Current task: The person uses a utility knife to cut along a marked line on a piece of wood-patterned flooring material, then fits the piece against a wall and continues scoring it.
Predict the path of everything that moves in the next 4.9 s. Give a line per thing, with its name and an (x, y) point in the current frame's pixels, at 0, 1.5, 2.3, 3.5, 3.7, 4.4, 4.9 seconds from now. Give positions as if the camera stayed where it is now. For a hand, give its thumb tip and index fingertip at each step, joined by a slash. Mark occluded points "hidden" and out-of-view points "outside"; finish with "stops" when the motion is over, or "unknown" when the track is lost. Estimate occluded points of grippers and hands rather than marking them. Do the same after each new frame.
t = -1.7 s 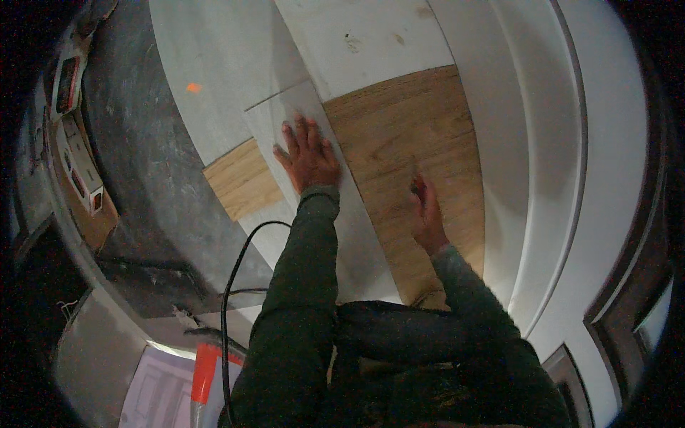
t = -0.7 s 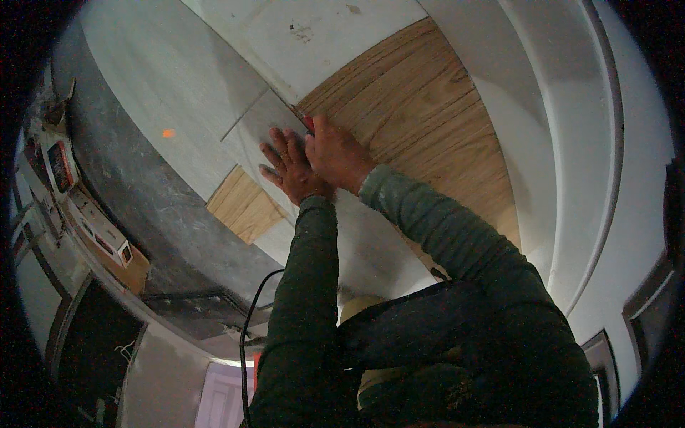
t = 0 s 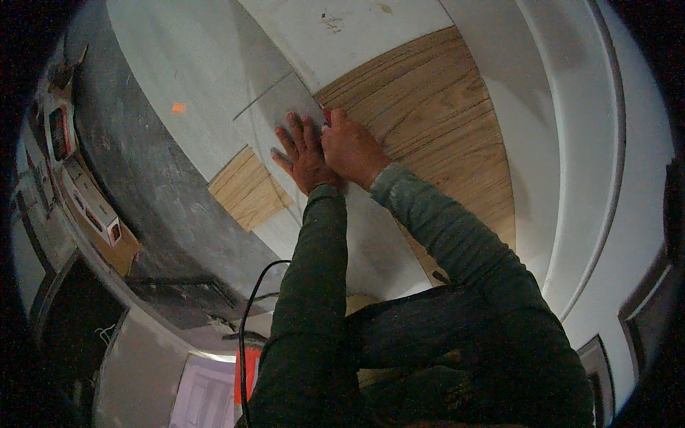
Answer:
red utility knife: (325, 116) (325, 106) (327, 102) (339, 117) (341, 125) (366, 163) (368, 169)
short grey flooring piece: (283, 120) (282, 129) (279, 128) (282, 130) (280, 134) (293, 140) (293, 140)
right hand: (321, 133)/(327, 122) (325, 116)/(336, 122) (330, 119)/(337, 116) (341, 124)/(347, 130) (342, 129)/(348, 137) (365, 162)/(371, 165) (366, 169)/(372, 170)

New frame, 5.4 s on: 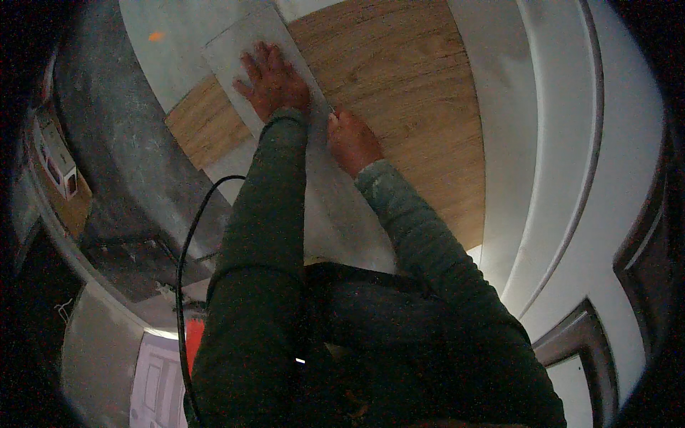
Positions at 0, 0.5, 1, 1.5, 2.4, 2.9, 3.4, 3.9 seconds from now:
red utility knife: (335, 111) (394, 145) (416, 160) (417, 157) (430, 163) (426, 181) stops
short grey flooring piece: (260, 62) (256, 66) (249, 125) (262, 138) (314, 207) stops
wood-patterned flooring plank: (362, 39) (362, 39) (362, 39) (362, 39) (315, 58) (223, 170) (250, 229) (315, 268)
left hand: (285, 65)/(273, 47) (297, 67)/(264, 50) (279, 129)/(251, 117) (288, 165)/(230, 144) (196, 128)/(199, 127) (155, 267)/(150, 255) (178, 282)/(177, 269) (196, 302)/(198, 276)
right hand: (332, 118)/(338, 124) (383, 142)/(389, 141) (406, 162)/(418, 152) (406, 158)/(420, 151) (415, 160)/(430, 152) (353, 98)/(329, 96) (378, 245)/(347, 225) (427, 381)/(410, 370)

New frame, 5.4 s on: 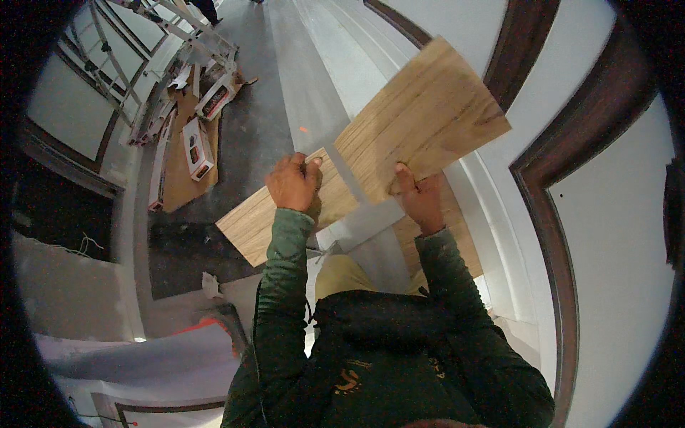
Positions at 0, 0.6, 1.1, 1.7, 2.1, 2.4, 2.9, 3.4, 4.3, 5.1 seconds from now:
wood-patterned flooring plank: (420, 118) (396, 154) (391, 170) (374, 189) (361, 169) (367, 155) (388, 160) (392, 156) (395, 157) (400, 156)
wood-patterned flooring offcut: (268, 214) (290, 232) (301, 240) stops
left hand: (315, 160)/(304, 161) (331, 208)/(326, 207) (334, 220)/(332, 219) (341, 157)/(344, 156) (328, 164)/(326, 163) (345, 166)/(337, 163) (367, 170)/(365, 171) (371, 170)/(376, 177) (364, 171)/(368, 144) (370, 163)/(361, 142)
right hand: (397, 169)/(399, 167) (400, 164)/(392, 161) (394, 192)/(393, 177) (391, 190)/(402, 195) (427, 187)/(427, 194) (424, 192)/(427, 189) (424, 194)/(428, 191) (423, 194)/(427, 190) (429, 193)/(433, 188) (434, 196)/(437, 191)

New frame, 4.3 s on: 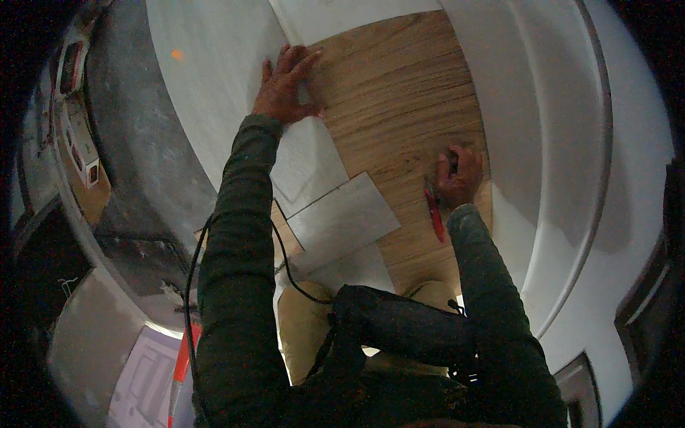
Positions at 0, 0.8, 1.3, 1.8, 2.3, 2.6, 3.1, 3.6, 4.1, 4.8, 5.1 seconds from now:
wood-patterned flooring plank: (380, 62) (385, 54) (371, 59) (295, 11) (359, 59) (356, 61) (373, 64) (391, 59) (380, 61) (365, 58) (367, 59)
left hand: (317, 105)/(319, 52) (327, 88)/(303, 46) (275, 47)/(278, 48) outside (406, 58)/(407, 38) (292, 98)/(253, 71) (324, 84)/(280, 53) (332, 75)/(304, 48) (307, 90)/(299, 51) (317, 82)/(281, 40) (319, 84)/(283, 42)
right hand: (443, 156)/(451, 147) (450, 161)/(458, 153) (438, 161)/(447, 152) (437, 161)/(447, 151) (434, 166)/(441, 154) (436, 162)/(446, 154) (439, 161)/(451, 152) (441, 158)/(451, 150) (447, 157)/(458, 148) (416, 88)/(418, 70) (332, 60)/(330, 30)

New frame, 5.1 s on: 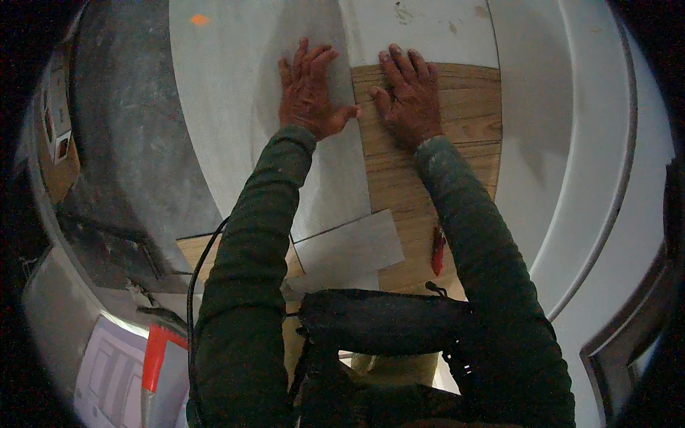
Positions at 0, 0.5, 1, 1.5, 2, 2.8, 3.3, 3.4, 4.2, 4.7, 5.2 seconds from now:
wood-patterned flooring plank: (426, 107) (425, 105) (433, 103) (434, 99) (441, 95) (425, 75) (433, 82) (430, 84) (428, 89) (392, 45) (425, 30)
left hand: (355, 107)/(335, 51) (324, 86)/(312, 46) (359, 84)/(330, 36) (356, 82)/(333, 32) (314, 52)/(300, 16) (357, 84)/(301, 36) (340, 93)/(290, 55) (340, 95)/(294, 57) (309, 101)/(291, 68) (301, 104)/(278, 75) (300, 104)/(281, 75)
right hand: (378, 87)/(387, 54) (358, 75)/(371, 36) (375, 79)/(379, 46) (371, 82)/(374, 51) (388, 74)/(394, 47) (397, 93)/(398, 67) (364, 53)/(370, 25) (363, 55)/(369, 27) (352, 86)/(358, 60) outside outside

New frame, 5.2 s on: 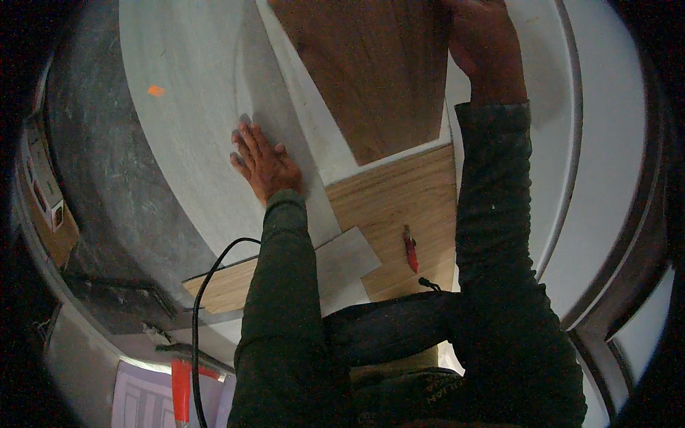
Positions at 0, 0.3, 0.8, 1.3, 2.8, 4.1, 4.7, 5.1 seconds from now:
wood-patterned flooring plank: (375, 70) (358, 136) (372, 132) (389, 114) (372, 123) stops
right hand: outside (330, 83)/(311, 67) (303, 126)/(292, 120) (307, 109)/(296, 101) (358, 96)/(358, 69) (383, 120)/(406, 91) (393, 123)/(409, 96) (404, 135)/(418, 108)

